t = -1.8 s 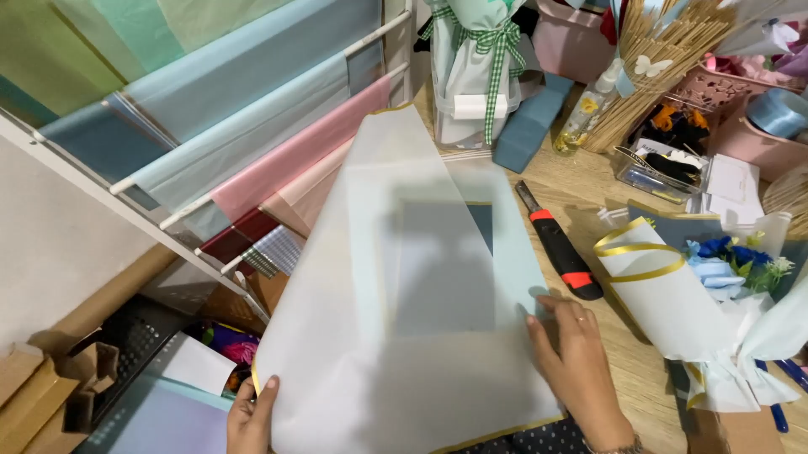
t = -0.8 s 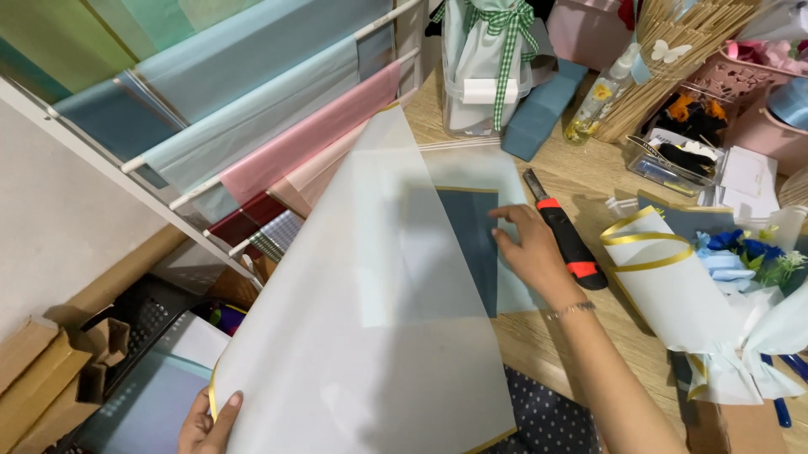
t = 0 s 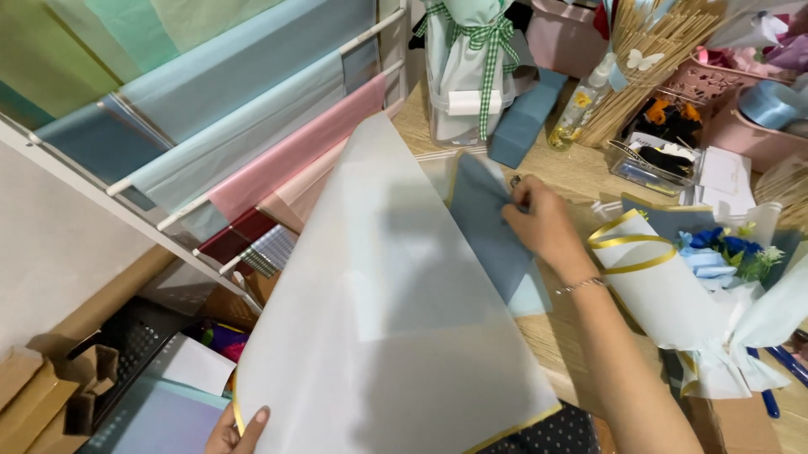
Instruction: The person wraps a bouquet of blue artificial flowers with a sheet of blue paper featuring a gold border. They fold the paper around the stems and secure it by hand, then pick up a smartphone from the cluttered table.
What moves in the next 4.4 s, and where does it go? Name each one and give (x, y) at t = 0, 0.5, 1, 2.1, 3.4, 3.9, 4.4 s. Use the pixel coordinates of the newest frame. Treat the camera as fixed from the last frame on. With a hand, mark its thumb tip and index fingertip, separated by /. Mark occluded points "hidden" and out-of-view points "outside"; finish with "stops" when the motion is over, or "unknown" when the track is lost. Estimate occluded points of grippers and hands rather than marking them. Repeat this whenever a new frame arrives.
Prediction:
large translucent white sheet with gold border: (379, 315) (406, 283) (413, 274) stops
dark blue paper sheet with gold border: (486, 230) (599, 218) (515, 336) (584, 369) (691, 387) outside (743, 372)
left hand: (266, 405)/(255, 388) (347, 399)/(350, 409) (473, 383)/(462, 337) (557, 355)/(581, 331) (660, 415)/(643, 417) (746, 370)/(733, 360) (685, 363)/(678, 361)
right hand: (510, 213)/(521, 210) (649, 247)/(695, 211) (573, 346)/(576, 306) (608, 386)/(600, 393) (655, 428)/(656, 412) (751, 373)/(757, 368) (677, 389)/(700, 433)

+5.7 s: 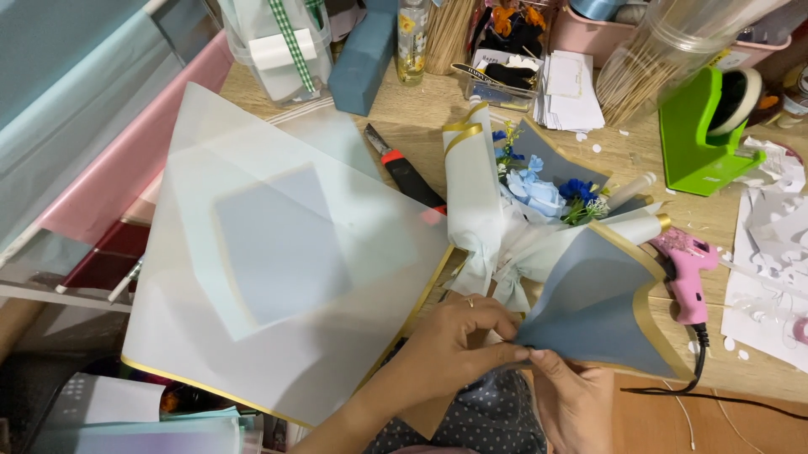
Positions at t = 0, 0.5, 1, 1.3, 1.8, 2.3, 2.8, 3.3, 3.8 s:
dark blue paper sheet with gold border: (596, 303) (578, 311) (584, 315) (573, 301) (539, 247) (539, 234) (523, 269) (529, 275) (537, 277)
blue flower bouquet with cardboard handle: (518, 227) (518, 227) (518, 227) (518, 227) (518, 227) (505, 192) (523, 218) stops
left hand: (529, 351)/(514, 354) (510, 326)/(496, 331) (519, 335)/(507, 332) (511, 319)/(491, 329) (469, 264)/(461, 277) (480, 234)/(481, 243) (471, 248)/(456, 258) (476, 246)/(452, 255) (476, 247)/(481, 245)
right hand: (536, 346)/(552, 314) (595, 354)/(621, 312) (620, 334)/(622, 304) (565, 342)/(590, 319) (509, 341)/(512, 310) (419, 350)/(437, 288) (588, 351)/(584, 344) (596, 298)/(605, 282) (584, 277)/(591, 285)

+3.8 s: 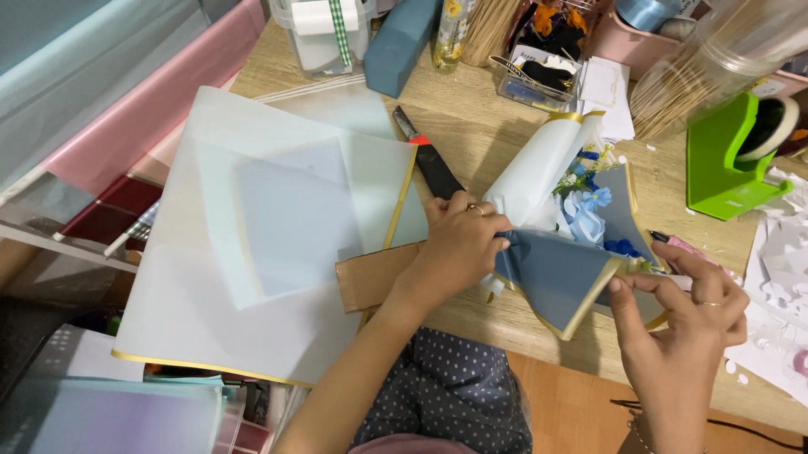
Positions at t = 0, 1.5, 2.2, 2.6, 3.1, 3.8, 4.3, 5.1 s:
left hand: (501, 242)/(505, 240) (512, 270)/(506, 271) (507, 270)/(506, 265) (506, 263)/(504, 268) (513, 255)/(514, 266) (515, 259)/(507, 271) stops
right hand: (613, 282)/(618, 290) (566, 334)/(580, 323) (515, 290)/(510, 294) (515, 285)/(512, 316) (539, 316)/(542, 309) (558, 295)/(568, 300) (567, 296)/(575, 301) (553, 302)/(549, 298)

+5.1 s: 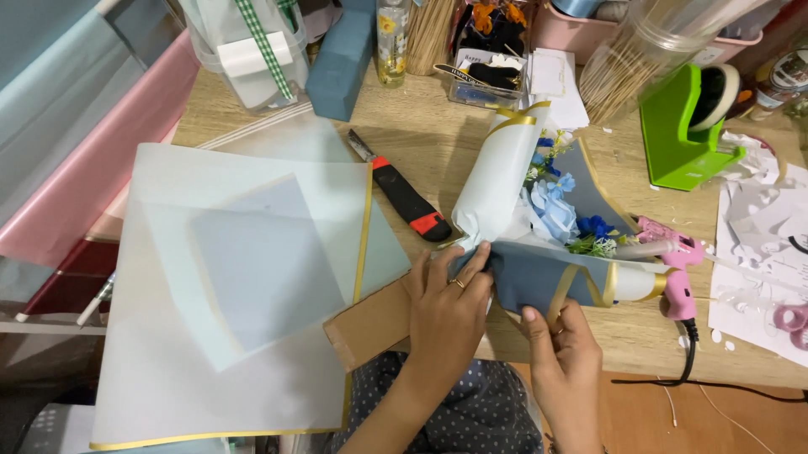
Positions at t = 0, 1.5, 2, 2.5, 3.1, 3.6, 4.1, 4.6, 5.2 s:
dark blue paper sheet with gold border: (545, 277) (543, 277) (543, 271) (547, 273) (545, 266) stops
left hand: (489, 279)/(483, 290) (487, 281)/(486, 288) (487, 286)/(481, 296) (490, 278)/(490, 282) (491, 274)/(489, 278) (492, 275)/(486, 282) (493, 275)/(488, 281) (493, 267)/(496, 272) (496, 266)/(496, 265)
right hand: (531, 311)/(528, 306) (512, 307)/(518, 308) (534, 293)/(537, 277) (527, 290)/(543, 308) (542, 283)/(554, 275) (543, 271)/(551, 255) (612, 284)/(607, 291) (613, 288)/(608, 292) (610, 276)/(610, 278)

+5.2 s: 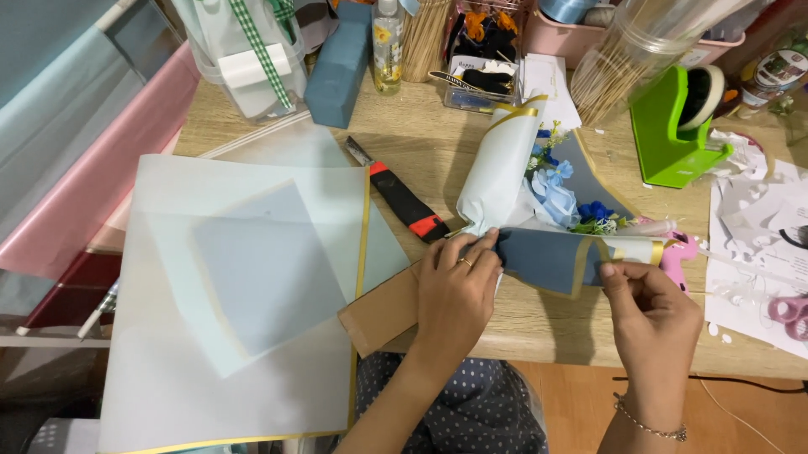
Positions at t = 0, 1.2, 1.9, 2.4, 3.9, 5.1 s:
left hand: (497, 261)/(497, 261) (498, 260)/(498, 260) (502, 262)/(498, 266) (503, 263)/(497, 268) (498, 262)/(495, 266) (496, 269)/(489, 243)
right hand: (608, 268)/(608, 270) (586, 211)/(582, 240) (749, 141)/(751, 133) (699, 127)/(705, 120) (707, 164)/(728, 169) (544, 302)/(535, 237)

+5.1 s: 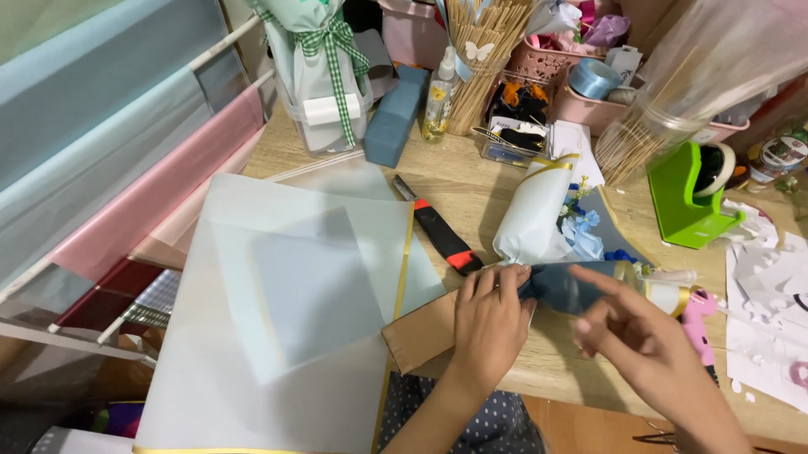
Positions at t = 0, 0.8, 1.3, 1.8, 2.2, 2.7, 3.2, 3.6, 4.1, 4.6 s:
dark blue paper sheet with gold border: (578, 285) (584, 283) (601, 276) (606, 272) (587, 277) stops
left hand: (529, 301)/(526, 275) (527, 304)/(513, 264) (525, 305)/(520, 267) (524, 304)/(525, 268) stops
right hand: (580, 329)/(572, 271) (535, 306)/(528, 276) (552, 290)/(517, 272) (548, 288)/(525, 292) (550, 307)/(537, 284) (535, 328)/(544, 328) (536, 322)/(532, 321) (536, 325)/(530, 324) (531, 328)/(532, 324) (533, 328)/(537, 326)

